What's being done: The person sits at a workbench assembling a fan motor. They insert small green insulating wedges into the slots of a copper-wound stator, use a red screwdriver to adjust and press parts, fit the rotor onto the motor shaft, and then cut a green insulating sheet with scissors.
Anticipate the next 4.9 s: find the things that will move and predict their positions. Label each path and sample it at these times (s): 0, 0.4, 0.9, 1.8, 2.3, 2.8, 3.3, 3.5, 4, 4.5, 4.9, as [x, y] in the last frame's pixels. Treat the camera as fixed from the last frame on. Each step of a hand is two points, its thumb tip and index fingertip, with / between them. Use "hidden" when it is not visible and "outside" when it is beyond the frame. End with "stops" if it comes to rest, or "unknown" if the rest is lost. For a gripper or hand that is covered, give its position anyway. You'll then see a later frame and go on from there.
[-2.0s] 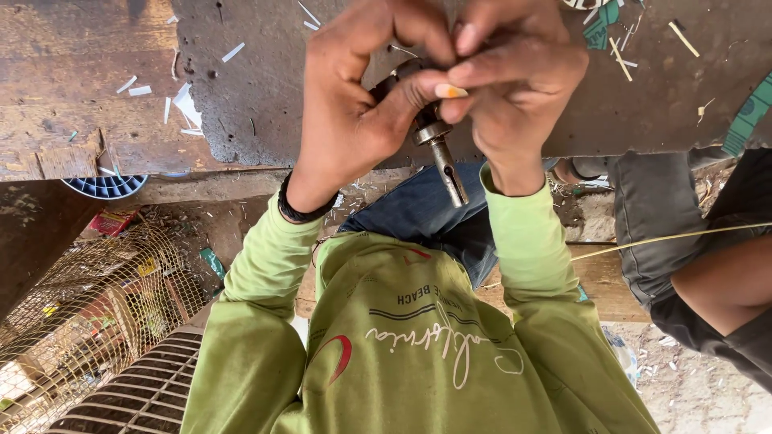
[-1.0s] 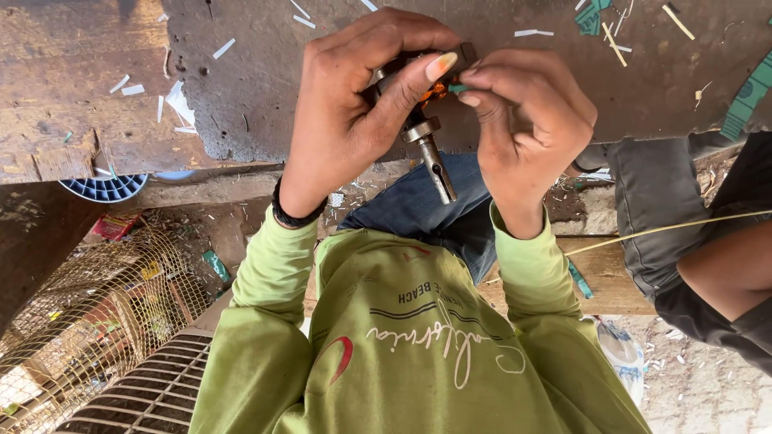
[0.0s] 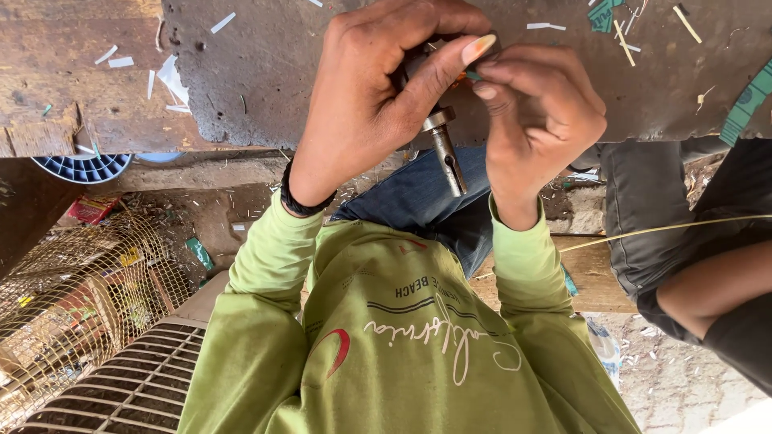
dark copper-wound stator with shaft: [428, 70] [422, 73] [419, 74] [424, 75] [421, 75] [418, 70] [415, 89] [406, 98] [411, 114] [408, 118] [415, 120]
small green insulating wedge: [473, 75] [472, 75] [469, 74] hidden hidden hidden [430, 101] [424, 110] hidden hidden hidden
left hand: [476, 47]/[469, 31] [470, 46]/[466, 34] [469, 48]/[470, 26] [480, 55]/[473, 46] [471, 43]/[461, 45] [458, 31]/[448, 38] [433, 66]/[439, 56] [424, 76]/[405, 71] [439, 101]/[398, 113] [435, 103]/[391, 112] [433, 108]/[408, 112]
right hand: [475, 72]/[491, 64] [481, 67]/[491, 66] [484, 64]/[488, 69] [482, 78]/[472, 76] [485, 80]/[467, 76] [478, 74]/[464, 71] [424, 107]/[474, 31] [404, 125]/[434, 54] [422, 120]/[443, 87] [435, 126]/[440, 98] [455, 123]/[445, 98]

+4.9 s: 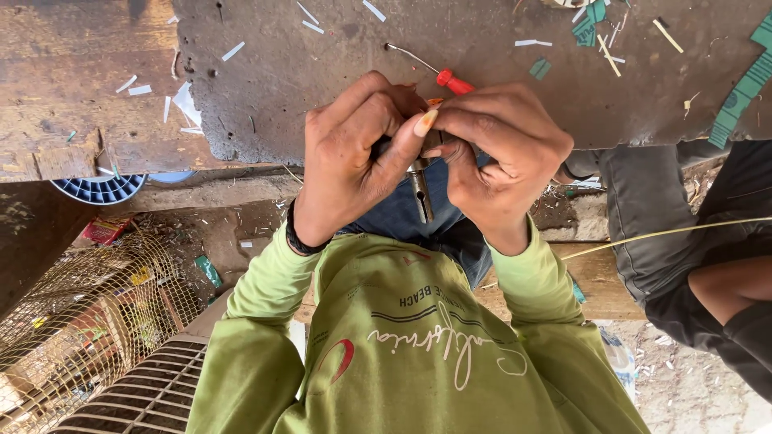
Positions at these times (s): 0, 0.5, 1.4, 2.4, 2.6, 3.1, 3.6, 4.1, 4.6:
dark copper-wound stator with shaft: [413, 130] [409, 134] [428, 149] [377, 77] [371, 72] [359, 66] [359, 90] [368, 95] [367, 96]
left hand: [430, 118]/[406, 123] [423, 161]/[405, 102] [416, 198]/[424, 138] [325, 51]/[367, 20] [315, 26]/[339, 25] [257, 39]/[321, 7] [295, 99]/[291, 63] [338, 141]/[335, 108] [351, 148]/[336, 114]
right hand: [450, 132]/[440, 110] [415, 158]/[429, 126] [456, 155]/[444, 154] [408, 52]/[398, 44] [405, 65]/[392, 24] [367, 139]/[375, 101] [357, 52]/[369, 57] [361, 51]/[367, 53] [358, 48]/[372, 58]

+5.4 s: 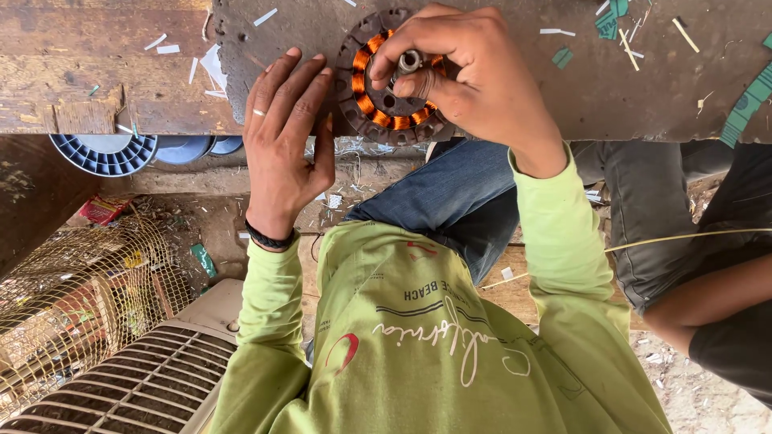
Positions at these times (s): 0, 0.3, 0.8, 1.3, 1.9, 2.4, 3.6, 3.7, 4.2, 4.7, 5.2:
dark copper-wound stator with shaft: [396, 77] [396, 77] [396, 77] [423, 73] [447, 57] [447, 58] [440, 46] [439, 46] [440, 48] [412, 36] [409, 45]
left hand: [320, 116]/[328, 69] [321, 122]/[310, 72] [362, 124]/[361, 91] [398, 116]/[408, 80] [424, 92]/[447, 56] [426, 98]/[447, 56] [412, 69]/[412, 44] [410, 70]/[415, 43] [405, 75]/[415, 47] [387, 63]/[383, 31] [385, 74]/[380, 37]
right hand: [393, 88]/[391, 74] [386, 95]/[392, 70] [422, 51]/[419, 45] outside/[451, 8] outside outside [473, 61]/[464, 55] [469, 61]/[462, 55] [478, 77]/[464, 58] [440, 59]/[463, 30] [474, 73]/[453, 55]

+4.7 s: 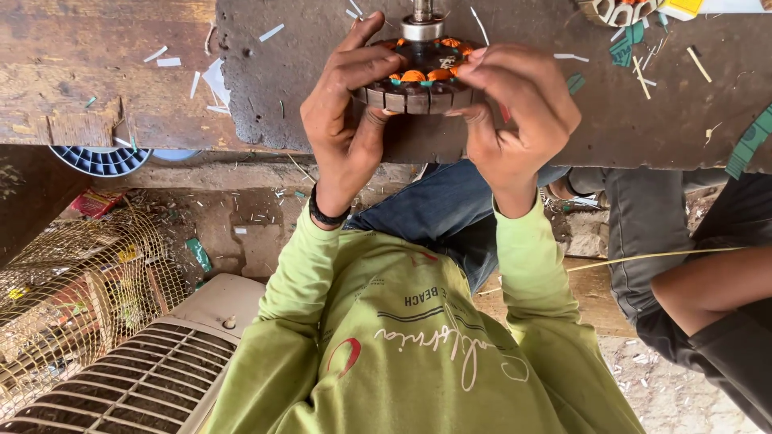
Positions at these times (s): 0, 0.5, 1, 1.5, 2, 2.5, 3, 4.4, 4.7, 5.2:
dark copper-wound stator with shaft: [417, 72] [414, 81] [392, 90] [385, 95] [359, 105] [366, 105] [356, 108] [384, 108] [385, 108] [393, 109]
red-handled screwdriver: [504, 108] [504, 108] [504, 108] [504, 108] [504, 108] [504, 108] [504, 108] [477, 178] [467, 182] [443, 149]
left hand: [392, 97]/[388, 63] [389, 110]/[386, 72] [365, 115]/[383, 99] [362, 121]/[375, 108] [370, 142]/[349, 130] [358, 145]/[363, 129] [322, 131]/[316, 138] [396, 165]/[378, 157] [396, 161]/[384, 156] [398, 178]/[402, 171]
right hand: [445, 97]/[469, 69] [477, 107]/[458, 92] [431, 98]/[433, 81] [438, 103]/[418, 96] [415, 113]/[417, 99] [410, 116]/[399, 116] [397, 118]/[382, 118] [489, 182]/[447, 163] [483, 186]/[441, 164] [463, 178]/[443, 153]

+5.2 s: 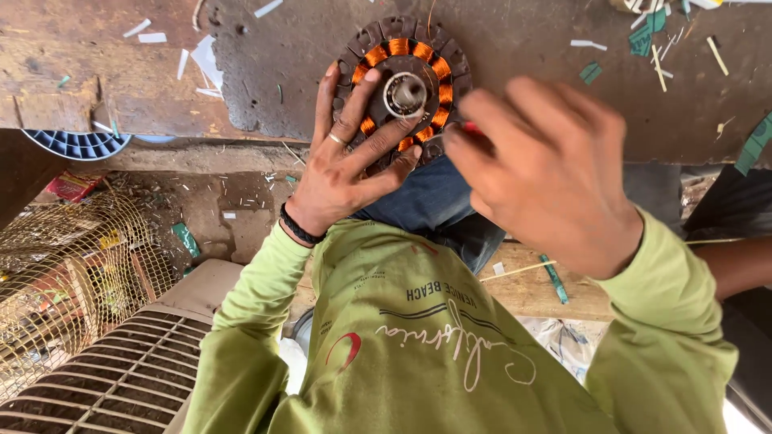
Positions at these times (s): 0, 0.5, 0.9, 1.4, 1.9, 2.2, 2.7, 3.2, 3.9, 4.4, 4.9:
dark copper-wound stator with shaft: [402, 90] [401, 91] [395, 88] [393, 92] [368, 94] [367, 89] [360, 92] [259, 70] outside outside outside
red-handled screwdriver: [470, 128] [504, 106] [526, 57] [559, 40] stops
beige copper-wound stator with shaft: outside outside outside outside outside outside outside outside outside outside [613, 8]
left hand: [405, 164]/[410, 156] [415, 161]/[411, 153] [407, 144]/[408, 139] [382, 142]/[395, 135] [343, 135]/[357, 138] [324, 146]/[348, 122] [374, 134]/[340, 64] [225, 52]/[227, 39] outside [1, 68]/outside [388, 107]/[383, 61]
right hand: [481, 162]/[462, 134] [536, 115]/[508, 113] [521, 64]/[522, 39] [436, 131]/[440, 119] [430, 134]/[451, 104] [410, 139]/[421, 109] [421, 135]/[439, 99] [437, 113]/[455, 87] [451, 108]/[457, 97] outside outside

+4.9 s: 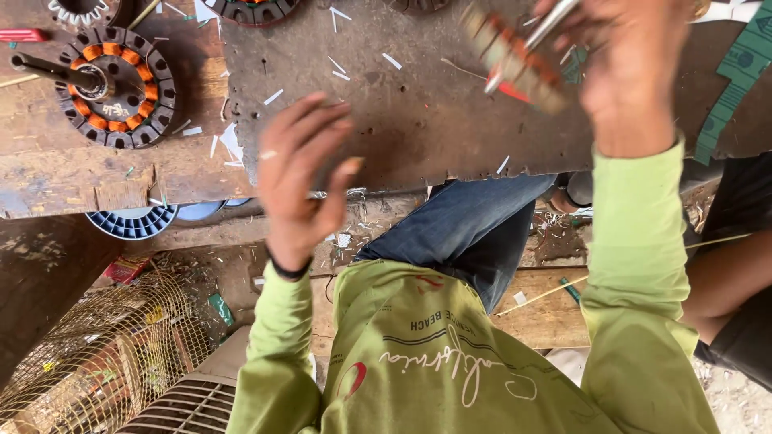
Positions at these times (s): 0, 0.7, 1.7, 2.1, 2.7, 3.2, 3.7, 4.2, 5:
red-handled screwdriver: [510, 90] [510, 90] [510, 90] [510, 90] [510, 90] [510, 90] [512, 73] [538, 50] [530, 52]
beige copper-wound stator with shaft: [516, 58] [437, 119] [455, 158] [458, 158] [458, 148] [421, 87] stops
left hand: [357, 156]/[346, 123] [409, 130]/[405, 95] [421, 181]/[450, 160] [413, 183]/[444, 148] [437, 161]/[438, 124] [408, 96]/[391, 66] [411, 125]/[372, 68] [352, 177]/[331, 158] [290, 275]/[293, 272]
right hand: outside [507, 64]/[495, 23] [471, 173]/[482, 161] [486, 177]/[489, 159] [486, 151]/[490, 127] [507, 119]/[519, 105] [511, 114]/[510, 96] [516, 103]/[537, 69] [506, 93]/[537, 76]

